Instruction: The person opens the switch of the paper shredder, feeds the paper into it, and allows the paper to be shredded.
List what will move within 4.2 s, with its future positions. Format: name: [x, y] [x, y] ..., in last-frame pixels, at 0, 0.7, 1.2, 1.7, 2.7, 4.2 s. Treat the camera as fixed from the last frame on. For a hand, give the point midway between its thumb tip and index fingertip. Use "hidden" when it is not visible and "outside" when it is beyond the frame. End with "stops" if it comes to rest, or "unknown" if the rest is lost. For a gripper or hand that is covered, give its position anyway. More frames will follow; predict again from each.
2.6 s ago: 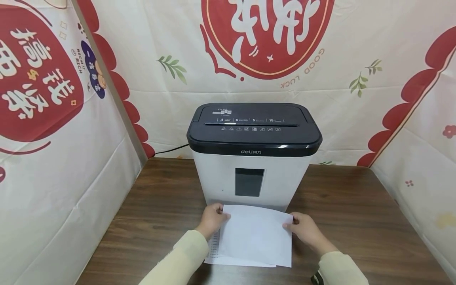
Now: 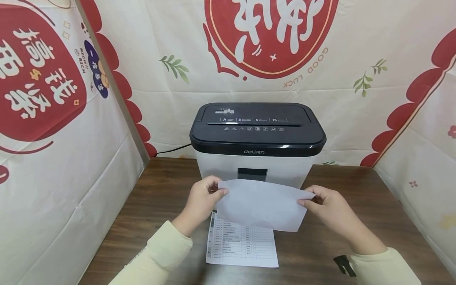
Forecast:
white paper sheet with blank side: [261, 204] [259, 192] [258, 181] [263, 163] [263, 116] [260, 98]
left hand: [233, 190] [226, 178] [223, 166] [221, 149] [217, 102] [222, 89]
right hand: [306, 201] [309, 189] [312, 176] [323, 156] [327, 108] [313, 87]

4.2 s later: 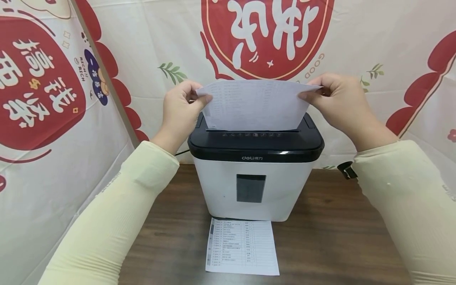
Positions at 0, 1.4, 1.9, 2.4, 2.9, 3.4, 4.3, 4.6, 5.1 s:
white paper sheet with blank side: [254, 105] [255, 107] [254, 107] [255, 108] [254, 110] [253, 112] [251, 116] [251, 121] [249, 127]
left hand: [216, 96] [221, 98] [220, 99] [221, 102] [219, 105] [220, 109] [219, 117] [221, 121] [221, 125]
right hand: [309, 94] [307, 97] [304, 98] [303, 101] [299, 104] [297, 108] [294, 116] [292, 125] [291, 126]

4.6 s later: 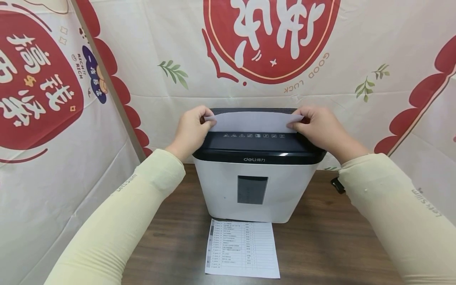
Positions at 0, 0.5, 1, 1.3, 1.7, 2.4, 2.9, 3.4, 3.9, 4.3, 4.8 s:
left hand: [222, 121] [222, 125] [222, 126] [222, 126] [220, 128] [204, 138] [188, 153] [187, 163] [190, 175] [191, 182] [196, 197]
right hand: [296, 126] [295, 128] [295, 128] [296, 128] [299, 128] [311, 134] [332, 144] [340, 159] [337, 175] [334, 186] [326, 196]

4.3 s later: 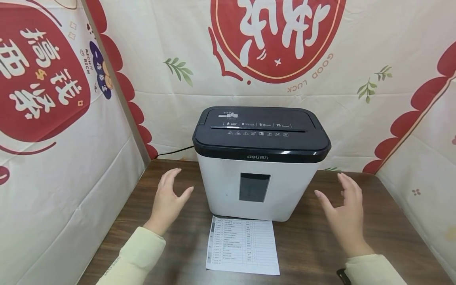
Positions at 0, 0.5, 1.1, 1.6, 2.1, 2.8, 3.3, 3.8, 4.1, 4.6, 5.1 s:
left hand: [194, 179] [199, 194] [207, 212] [213, 222] [215, 231] [218, 234] [218, 237] [220, 237] [219, 238] [219, 233] [220, 231]
right hand: [335, 184] [327, 195] [316, 213] [302, 227] [294, 235] [285, 240] [279, 242] [277, 242] [276, 240] [278, 239] [280, 237]

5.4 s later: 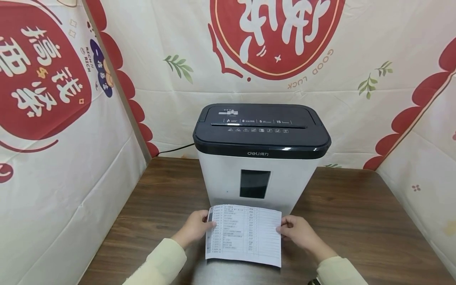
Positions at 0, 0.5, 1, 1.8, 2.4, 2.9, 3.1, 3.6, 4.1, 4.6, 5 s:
paper sheet with printed table: [244, 234] [247, 228] [249, 217] [257, 194] [258, 177] [260, 161] [262, 149] [266, 127] [267, 106] [264, 110] [263, 112]
left hand: [223, 223] [223, 220] [221, 209] [223, 189] [220, 175] [220, 157] [220, 146] [223, 122] [225, 101] [227, 103] [228, 106]
right hand: [284, 229] [288, 224] [293, 213] [310, 189] [313, 173] [322, 155] [325, 145] [332, 119] [331, 102] [323, 105] [320, 105]

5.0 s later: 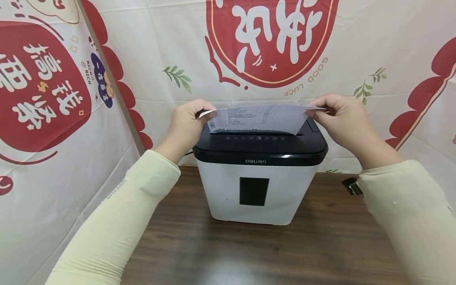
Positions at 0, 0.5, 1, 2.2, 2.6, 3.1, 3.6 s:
left hand: [224, 114] [222, 118] [221, 117] [225, 121] [224, 124] [224, 126] [222, 131]
right hand: [315, 111] [314, 114] [313, 114] [306, 119] [306, 124] [303, 127] [302, 131]

